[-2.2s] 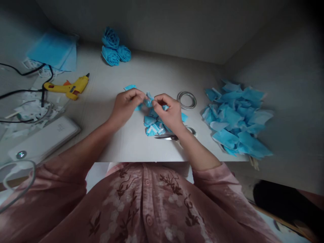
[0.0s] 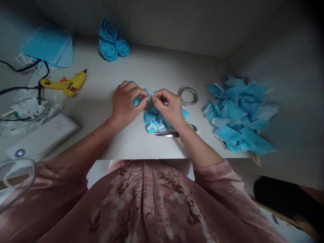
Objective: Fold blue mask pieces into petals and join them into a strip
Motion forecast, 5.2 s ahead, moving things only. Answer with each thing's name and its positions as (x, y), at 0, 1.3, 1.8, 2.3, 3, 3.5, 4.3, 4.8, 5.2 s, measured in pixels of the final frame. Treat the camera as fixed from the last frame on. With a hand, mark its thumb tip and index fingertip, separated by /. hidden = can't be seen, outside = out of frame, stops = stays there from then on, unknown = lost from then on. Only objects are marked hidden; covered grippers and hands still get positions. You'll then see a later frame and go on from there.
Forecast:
folded blue mask petal: (149, 95) (151, 97) (151, 95) (154, 89) (154, 86) (153, 89) (143, 103) (146, 90) (149, 94)
white tape backing strip: hidden hidden hidden (138, 83) (12, 110) hidden hidden hidden hidden
left hand: (147, 98)/(146, 99) (146, 98)/(145, 103) (146, 97)/(146, 102) (132, 84)/(133, 87) (76, 77)/(85, 81) unknown
right hand: (149, 95)/(152, 101) (150, 99)/(150, 102) (149, 98)/(151, 100) (157, 87)/(159, 95) (157, 83)/(159, 91) (153, 89)/(157, 93) (147, 101)/(147, 99) (149, 97)/(147, 92) (148, 98)/(151, 98)

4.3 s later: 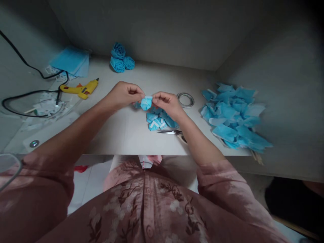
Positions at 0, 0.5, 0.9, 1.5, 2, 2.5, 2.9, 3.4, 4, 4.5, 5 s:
folded blue mask petal: (146, 103) (150, 91) (152, 95) (151, 96) (152, 94) (151, 96) (148, 91) (162, 79) (157, 81) (143, 75) (146, 59)
strip of joined blue petals: (137, 105) (137, 105) (137, 105) (137, 105) (137, 105) (137, 105) (137, 105) (137, 105) (139, 95) (143, 98) (146, 88)
left hand: (145, 96)/(143, 99) (147, 86)/(144, 93) (148, 90)/(147, 95) (148, 92)/(147, 97) (152, 100)/(148, 101) (152, 104)/(148, 103) (150, 99)/(144, 100) (127, 87)/(128, 89) (137, 83)/(134, 83) (140, 72)/(140, 81) (148, 100)/(147, 97)
right hand: (151, 99)/(150, 100) (152, 95)/(150, 94) (151, 96)/(154, 99) (151, 97)/(153, 100) (151, 95)/(155, 100) (152, 95)/(154, 100) (153, 93)/(154, 98) (166, 82)/(167, 87) (161, 84)/(163, 89) (146, 75)/(151, 82) (153, 58)/(155, 68)

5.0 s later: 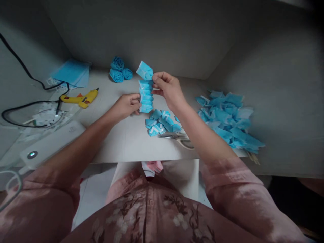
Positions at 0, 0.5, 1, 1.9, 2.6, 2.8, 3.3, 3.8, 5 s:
strip of joined blue petals: (146, 96) (138, 95) (141, 96) (141, 96) (148, 101) (148, 99) (143, 96) (146, 99) (147, 101)
left hand: (147, 107)/(146, 104) (140, 99)/(141, 97) (142, 102)/(143, 100) (144, 103)/(143, 96) (147, 108)/(147, 100) (146, 108)/(146, 97) (146, 108)/(143, 97) (147, 108)/(145, 99) (147, 109)/(145, 101)
right hand: (151, 70)/(153, 78) (146, 109)/(150, 111) (150, 110)/(151, 110) (150, 101)/(150, 107) (145, 107)/(154, 110) (146, 107)/(153, 111) (147, 105)/(144, 98) (146, 109)/(143, 101) (147, 108)/(146, 104)

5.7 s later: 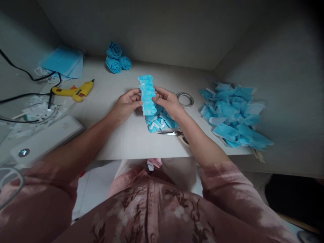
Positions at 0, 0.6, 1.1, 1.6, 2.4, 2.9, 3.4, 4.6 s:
strip of joined blue petals: (147, 95) (147, 95) (132, 91) (131, 94) (132, 95) (129, 90) stops
thin white tape roll: (184, 99) (184, 99) (184, 99) (184, 99) (187, 95) (171, 105) (151, 99) (145, 88)
left hand: (147, 104)/(144, 93) (145, 102)/(143, 91) (131, 92)/(127, 86) (128, 83)/(123, 80) (131, 83)/(131, 77) (164, 105)/(163, 108) (144, 90)/(135, 105) (143, 92)/(147, 91)
right hand: (150, 98)/(146, 89) (152, 93)/(148, 88) (192, 67)/(189, 60) (186, 110)/(184, 104) (189, 95)/(190, 99) (186, 99)/(180, 93) (192, 137)/(180, 128) (180, 134)/(167, 127)

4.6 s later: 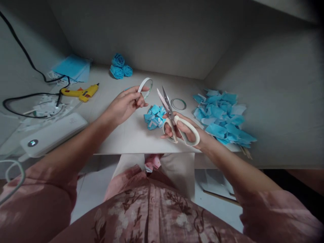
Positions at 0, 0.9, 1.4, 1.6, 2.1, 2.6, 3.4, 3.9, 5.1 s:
thin white tape roll: (145, 89) (143, 102) (148, 105) (160, 105) (175, 113) (180, 102) stops
white-handled scissors: (172, 118) (145, 123) (160, 117) (176, 118) (192, 117) (197, 102) (187, 104) (181, 104) (181, 104)
small piece of white tape: hidden hidden hidden hidden hidden (186, 94) (166, 97) (155, 94) (137, 72)
left hand: (144, 92)/(147, 92) (138, 99)/(132, 119) (144, 109)/(142, 114) (160, 108)/(151, 113) (191, 95)/(180, 110) (186, 91)/(182, 95) (168, 98)/(163, 100) (155, 95)/(155, 97) (123, 87)/(123, 90)
right hand: (174, 123)/(164, 121) (153, 119)/(140, 126) (167, 114)/(152, 124) (182, 117)/(165, 124) (197, 121)/(181, 125) (193, 107)/(186, 108) (184, 109)/(187, 101) (156, 93)/(156, 96) (137, 92)/(137, 76)

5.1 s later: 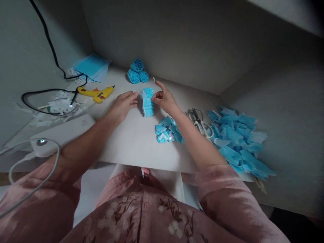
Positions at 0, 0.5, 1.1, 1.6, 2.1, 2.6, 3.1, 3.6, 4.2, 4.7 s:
strip of joined blue petals: (148, 102) (150, 104) (151, 105) (152, 106) (150, 106) (153, 105) (153, 106) (152, 107) (156, 106) (153, 106)
small piece of white tape: (154, 80) (161, 97) (153, 109) stops
left hand: (139, 94)/(138, 96) (149, 103)/(147, 108) (150, 105)/(146, 110) (152, 105)/(148, 112) (152, 107)/(147, 110) (153, 106)/(149, 109) (152, 109)/(146, 111) (153, 108)/(146, 111) (150, 102)/(147, 108) (149, 107)/(149, 108)
right hand: (151, 99)/(153, 83) (161, 98)/(161, 97) (155, 109)/(155, 110) (155, 109)/(155, 110) (155, 107)/(153, 109) (151, 107)/(154, 93) (152, 106)/(156, 93) (155, 105)/(159, 91) (156, 104)/(162, 88) (151, 106)/(156, 91)

